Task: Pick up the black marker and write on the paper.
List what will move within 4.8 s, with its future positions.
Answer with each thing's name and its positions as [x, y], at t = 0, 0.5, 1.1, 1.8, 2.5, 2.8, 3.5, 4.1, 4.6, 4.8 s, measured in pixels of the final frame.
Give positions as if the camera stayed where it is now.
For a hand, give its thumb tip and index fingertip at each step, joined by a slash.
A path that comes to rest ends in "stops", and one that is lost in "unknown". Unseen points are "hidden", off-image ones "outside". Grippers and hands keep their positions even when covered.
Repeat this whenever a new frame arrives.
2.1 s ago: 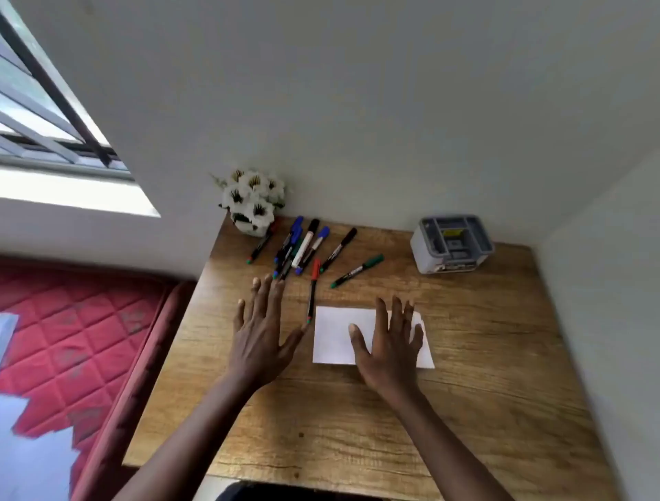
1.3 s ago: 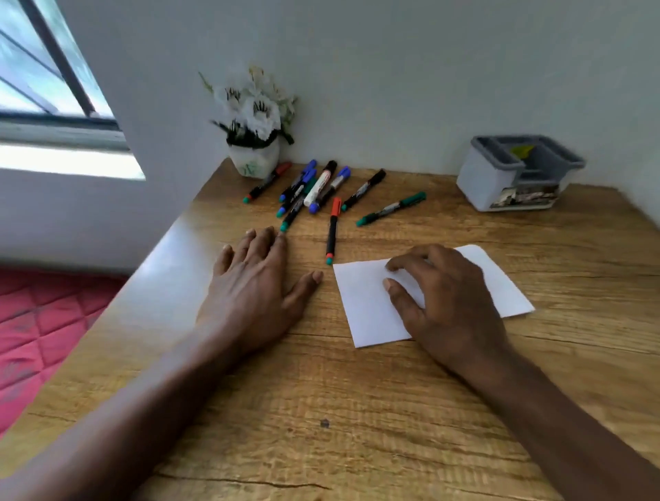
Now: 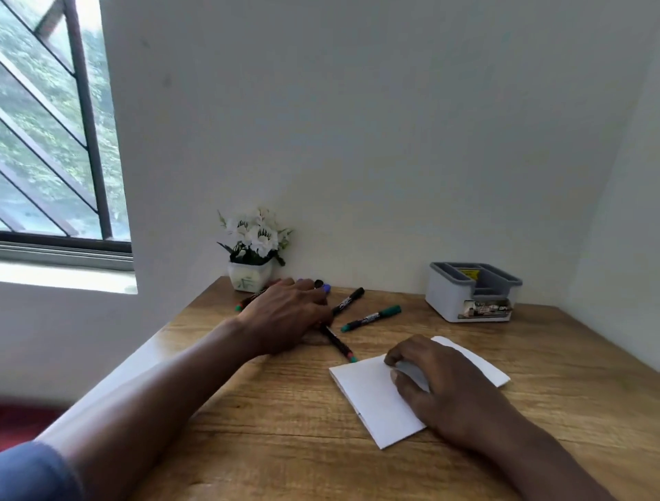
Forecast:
red marker with black barrel: [334, 340] [356, 269] [392, 314] [402, 301] [386, 365] [386, 343] [373, 350] [370, 352] [378, 348] [377, 350]
folded white paper: [410, 387] [410, 387] [410, 387] [410, 387] [387, 381] stops
left hand: [324, 317]/[337, 317] [332, 289]/[332, 284] [362, 315]/[376, 321] [334, 334]/[328, 328] [319, 371]/[308, 328] stops
right hand: [390, 368]/[381, 355] [355, 273]/[363, 268] [386, 295]/[375, 314] [379, 282]/[368, 299] [348, 377]/[352, 348] [349, 322]/[330, 342] [334, 362]/[340, 371] [332, 363]/[336, 372] [338, 356]/[348, 370] [336, 358]/[344, 372]

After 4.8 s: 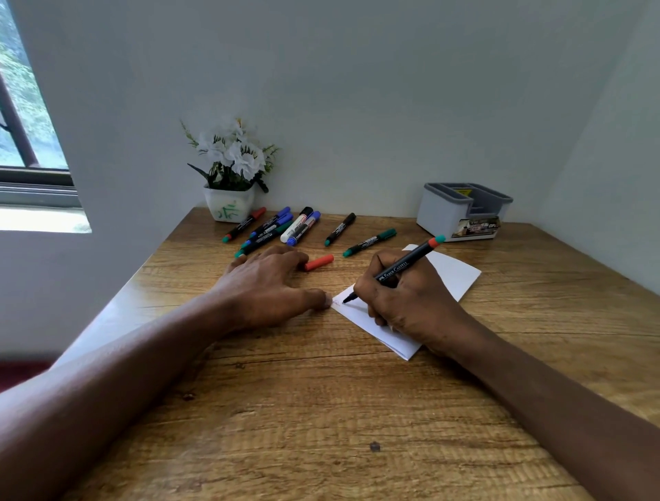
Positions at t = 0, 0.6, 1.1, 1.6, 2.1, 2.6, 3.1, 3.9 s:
red marker with black barrel: [394, 270] [399, 267] [396, 268] [396, 268] [401, 267] [403, 264] [410, 259] [417, 250]
red marker cap: [320, 262] [320, 262] [320, 262] [320, 262] [320, 262] [320, 262] [320, 262] [322, 245]
left hand: [332, 294]/[311, 252] [331, 294]/[311, 251] [331, 294]/[311, 252] [331, 294]/[310, 251] [331, 294]/[311, 252] [332, 293]/[310, 252] [333, 293]/[312, 253] [312, 249]/[316, 249]
right hand: [354, 280]/[364, 293] [357, 275]/[368, 288] [356, 275]/[367, 288] [356, 276]/[366, 286] [358, 273]/[369, 285] [362, 269]/[371, 281] [371, 262]/[372, 280] [383, 241]/[369, 249]

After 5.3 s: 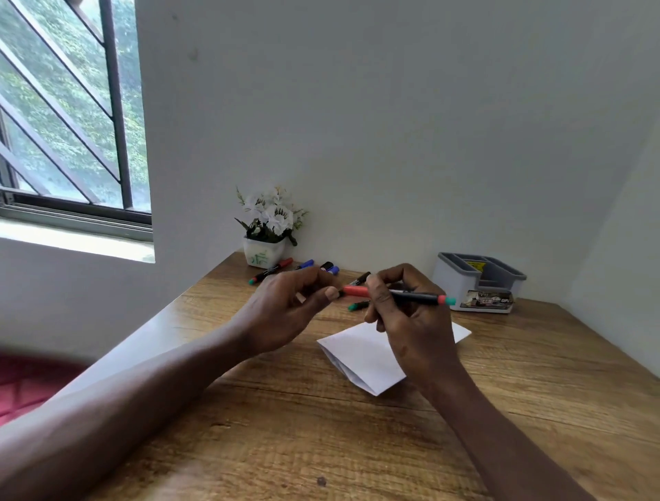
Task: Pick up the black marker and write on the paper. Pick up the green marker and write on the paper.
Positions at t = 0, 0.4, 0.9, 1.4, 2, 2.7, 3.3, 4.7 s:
red marker with black barrel: [398, 295] [413, 299] [477, 218] [460, 223] [455, 236] [450, 251] stops
green marker with black barrel: [361, 305] [361, 305] [361, 305] [361, 305] [361, 305] [383, 260] [366, 297] [386, 297]
red marker cap: [355, 291] [380, 275] [430, 232] [463, 203] [458, 222] [452, 243] stops
green marker cap: [395, 295] [395, 295] [395, 295] [395, 295] [395, 295] [364, 281] [341, 311] [308, 322]
left hand: [334, 289]/[338, 290] [332, 327]/[319, 290] [332, 337]/[322, 296] [333, 334]/[325, 294] [333, 335]/[325, 295] [332, 335]/[325, 297] [336, 318]/[341, 311] [334, 335]/[319, 308]
right hand: [372, 278]/[371, 288] [396, 279]/[384, 284] [474, 209]/[470, 213] [458, 225]/[467, 186] [414, 245]/[408, 225] [371, 268]/[378, 260] [344, 287]/[344, 307] [358, 289]/[346, 294]

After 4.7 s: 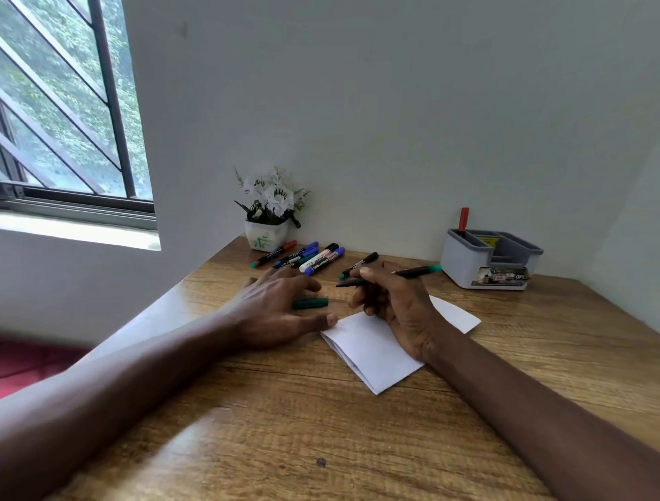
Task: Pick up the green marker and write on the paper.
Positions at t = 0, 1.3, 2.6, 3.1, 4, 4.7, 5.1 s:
green marker with black barrel: [391, 276] [396, 292] [404, 287] [402, 289] [409, 287] [426, 285] [409, 287]
green marker cap: [310, 304] [310, 304] [310, 304] [310, 304] [310, 304] [310, 303] [316, 284]
left hand: [337, 316]/[322, 289] [334, 321]/[324, 285] [333, 320]/[323, 286] [334, 320]/[323, 285] [333, 320]/[324, 286] [330, 312]/[325, 285] [316, 290]/[322, 279]
right hand: [361, 268]/[349, 273] [358, 306]/[363, 315] [363, 299]/[371, 310] [363, 303]/[371, 313] [367, 299]/[378, 310] [383, 289]/[383, 299] [377, 271]/[354, 279]

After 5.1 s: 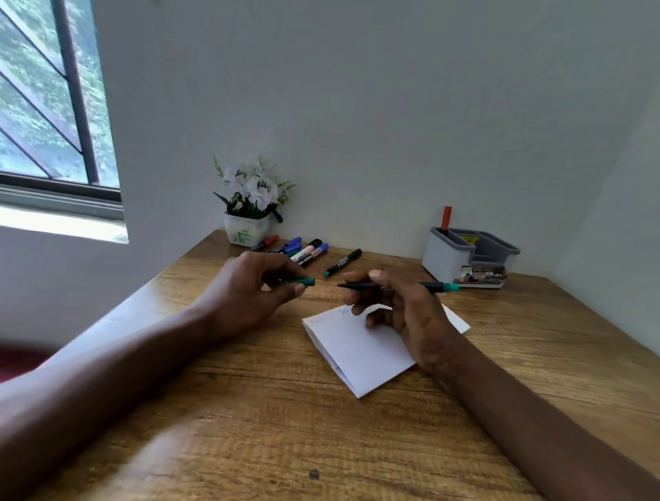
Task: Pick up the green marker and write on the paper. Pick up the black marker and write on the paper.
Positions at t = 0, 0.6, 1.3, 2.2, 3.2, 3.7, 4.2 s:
green marker with black barrel: [399, 286] [394, 287] [380, 289] [428, 263] [439, 227] stops
black marker with teal end: [342, 262] [342, 262] [342, 262] [342, 262] [342, 262] [342, 262] [348, 236]
green marker cap: [302, 282] [318, 279] [338, 295] [424, 233] [437, 221] stops
left hand: [302, 288]/[308, 277] [311, 284]/[321, 276] [329, 305]/[335, 296] [314, 318]/[313, 286] [314, 316]/[324, 284] stops
right hand: [367, 270]/[343, 278] [364, 274]/[353, 275] [343, 282]/[349, 293] [427, 245]/[424, 233] [451, 227]/[437, 212] [379, 251]/[346, 241] [362, 248]/[351, 237]

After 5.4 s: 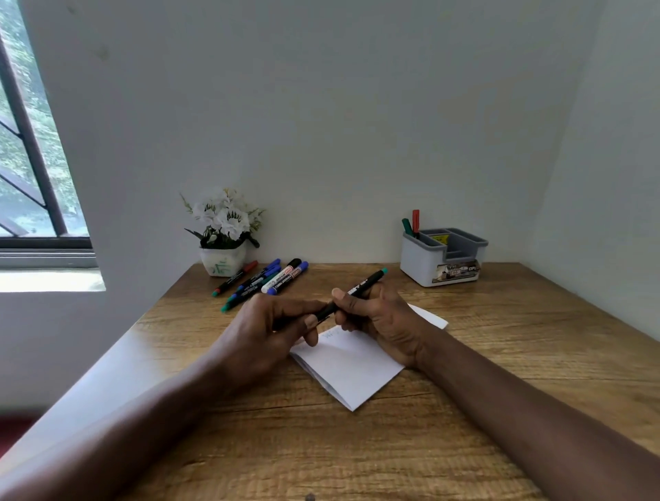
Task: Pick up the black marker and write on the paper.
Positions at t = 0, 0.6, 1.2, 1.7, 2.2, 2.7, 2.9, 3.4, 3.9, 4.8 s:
black marker with teal end: [349, 295] [359, 288] [355, 287] [361, 292] [360, 301] [358, 297] [355, 300] [359, 299] [362, 298] [369, 294]
black marker cap: [323, 312] [298, 307] [291, 317] stops
left hand: [312, 318]/[323, 333] [293, 318]/[298, 299] [295, 318]/[287, 301] [303, 334]/[280, 299] [297, 339]/[285, 302] stops
right hand: [329, 294]/[329, 307] [345, 284]/[337, 291] [343, 283]/[326, 289] [340, 283]/[336, 299] [339, 319]/[341, 319] [339, 311]/[349, 322] [336, 313]/[345, 323] [339, 312]/[348, 321] [341, 309]/[354, 321] [343, 304]/[354, 316]

